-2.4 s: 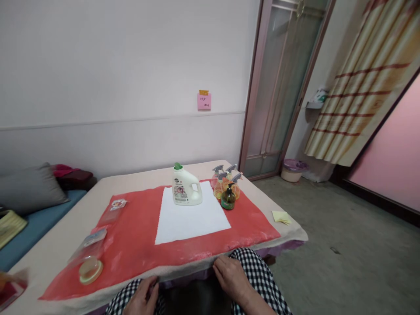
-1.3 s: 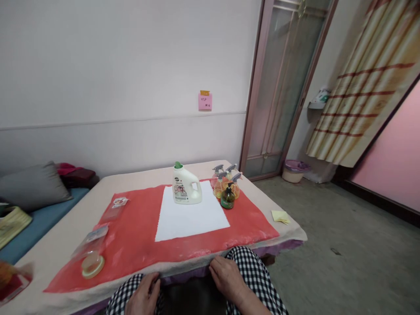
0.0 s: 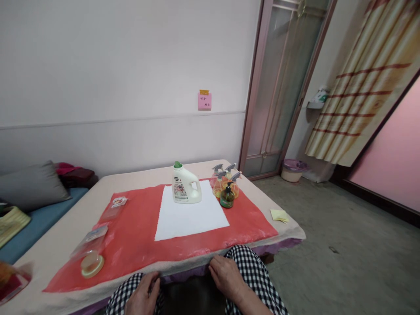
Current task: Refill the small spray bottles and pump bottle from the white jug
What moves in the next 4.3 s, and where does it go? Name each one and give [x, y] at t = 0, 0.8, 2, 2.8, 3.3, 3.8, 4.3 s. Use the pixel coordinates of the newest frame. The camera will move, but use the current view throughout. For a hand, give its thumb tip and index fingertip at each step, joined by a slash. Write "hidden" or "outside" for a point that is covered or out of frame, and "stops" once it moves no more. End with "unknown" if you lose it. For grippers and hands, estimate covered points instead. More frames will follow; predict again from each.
left hand: [156, 281]/[159, 275] [156, 280]/[159, 274] [154, 276]/[149, 260] [180, 250]/[161, 229] [179, 252]/[163, 230] [168, 255]/[171, 253] [169, 246]/[172, 246]
right hand: [213, 265]/[211, 270] [213, 266]/[211, 270] [215, 263]/[212, 241] [223, 239]/[227, 209] [221, 242]/[223, 213] [209, 230]/[205, 217] [192, 181]/[195, 179]

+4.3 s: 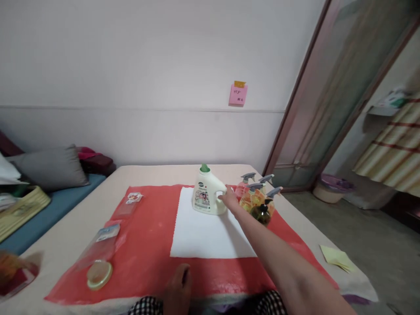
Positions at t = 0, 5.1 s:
white jug with green spout: [209, 193] [205, 231]
green pump bottle: [261, 216] outside
black pump head with tube: [266, 204] outside
right hand: [218, 189]/[221, 187] outside

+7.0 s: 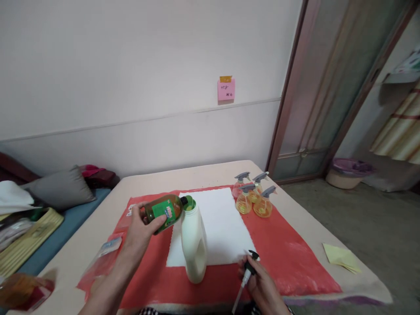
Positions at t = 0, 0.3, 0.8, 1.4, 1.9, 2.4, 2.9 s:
green pump bottle: [163, 212] [164, 209] [171, 207] [183, 191] [181, 192] [166, 247] [181, 307]
black pump head with tube: [251, 264] [251, 265] [253, 266] [255, 265] [257, 265] [267, 252] [247, 249]
left hand: [165, 213]/[151, 204] [170, 212]/[153, 199] [179, 213]/[160, 194] [191, 197]/[179, 175] [188, 194]/[177, 174] [159, 251]/[156, 242] outside/[170, 289]
right hand: [248, 256]/[246, 256] [248, 256]/[246, 257] [250, 257]/[247, 259] [252, 258]/[249, 261] [253, 259]/[250, 259] [268, 243]/[261, 242] [249, 244]/[241, 237]

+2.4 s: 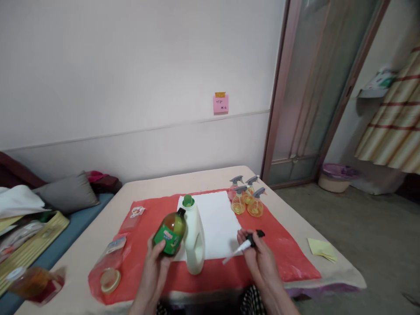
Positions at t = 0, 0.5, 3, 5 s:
green pump bottle: [171, 234] [180, 280] [186, 282] [168, 208]
black pump head with tube: [253, 238] [240, 221] [198, 273] [165, 196]
yellow spray bottle: [255, 207] [255, 207] [255, 207] [248, 224]
grey spray head with peach trigger: [259, 192] [259, 192] [259, 192] [271, 206]
left hand: [165, 236]/[162, 231] [170, 290]/[174, 267] [187, 294]/[182, 272] [212, 293]/[199, 267]
right hand: [253, 229]/[249, 231] [233, 221]/[228, 218] [184, 294]/[190, 251] [256, 213]/[255, 208]

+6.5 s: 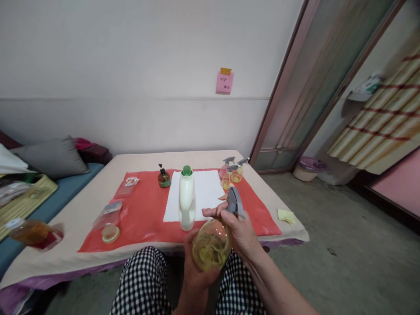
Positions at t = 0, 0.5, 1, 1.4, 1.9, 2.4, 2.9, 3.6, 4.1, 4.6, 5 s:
yellow spray bottle: [211, 246] [205, 258] [169, 203] [168, 179] [172, 173] [181, 162] [188, 154] [169, 199] [182, 237] [193, 237] [197, 238]
grey spray head with peach trigger: [235, 202] [263, 190] [240, 208] [239, 214] [240, 214] [241, 214] [240, 215] [243, 208] [245, 201] [227, 211] [234, 213]
left hand: [216, 264]/[198, 232] [196, 243]/[214, 257] [162, 203]/[166, 199] [166, 175]/[162, 173] [179, 175]/[166, 165] [190, 164]/[177, 151] [195, 156]/[188, 152] [167, 196]/[160, 192] [175, 233]/[179, 225] unknown
right hand: [220, 210]/[219, 215] [252, 191]/[247, 197] [233, 207]/[232, 206] [232, 215]/[229, 213] stops

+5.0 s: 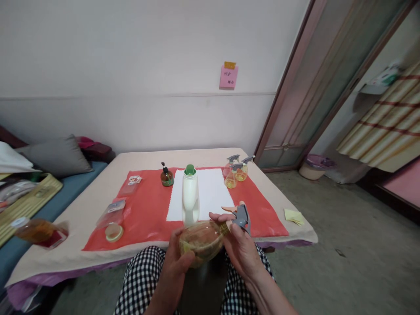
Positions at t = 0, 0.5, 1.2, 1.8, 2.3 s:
yellow spray bottle: [201, 242] [206, 243] [209, 245] [214, 255] [217, 252]
left hand: [193, 248]/[190, 230] [198, 255]/[189, 230] [199, 259]/[189, 233] [209, 266]/[198, 246] unknown
right hand: [233, 223]/[223, 219] [237, 223]/[226, 219] [240, 223]/[225, 221] [238, 221]/[226, 225] [234, 217]/[229, 225]

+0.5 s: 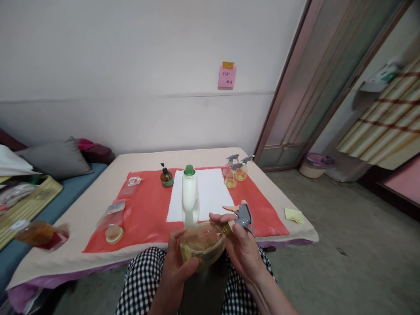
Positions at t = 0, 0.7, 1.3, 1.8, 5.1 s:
yellow spray bottle: [203, 244] [206, 245] [211, 256] [215, 253] [160, 182]
grey spray head with peach trigger: [243, 215] [243, 215] [240, 212] [240, 210] [154, 169]
yellow spray bottle: [230, 180] [230, 180] [230, 180] [230, 180] [215, 247]
left hand: [197, 256]/[188, 230] [198, 260]/[188, 234] [209, 267]/[197, 247] unknown
right hand: [235, 223]/[225, 219] [239, 223]/[224, 221] [236, 221]/[225, 226] [233, 217]/[228, 225] [230, 215]/[230, 218]

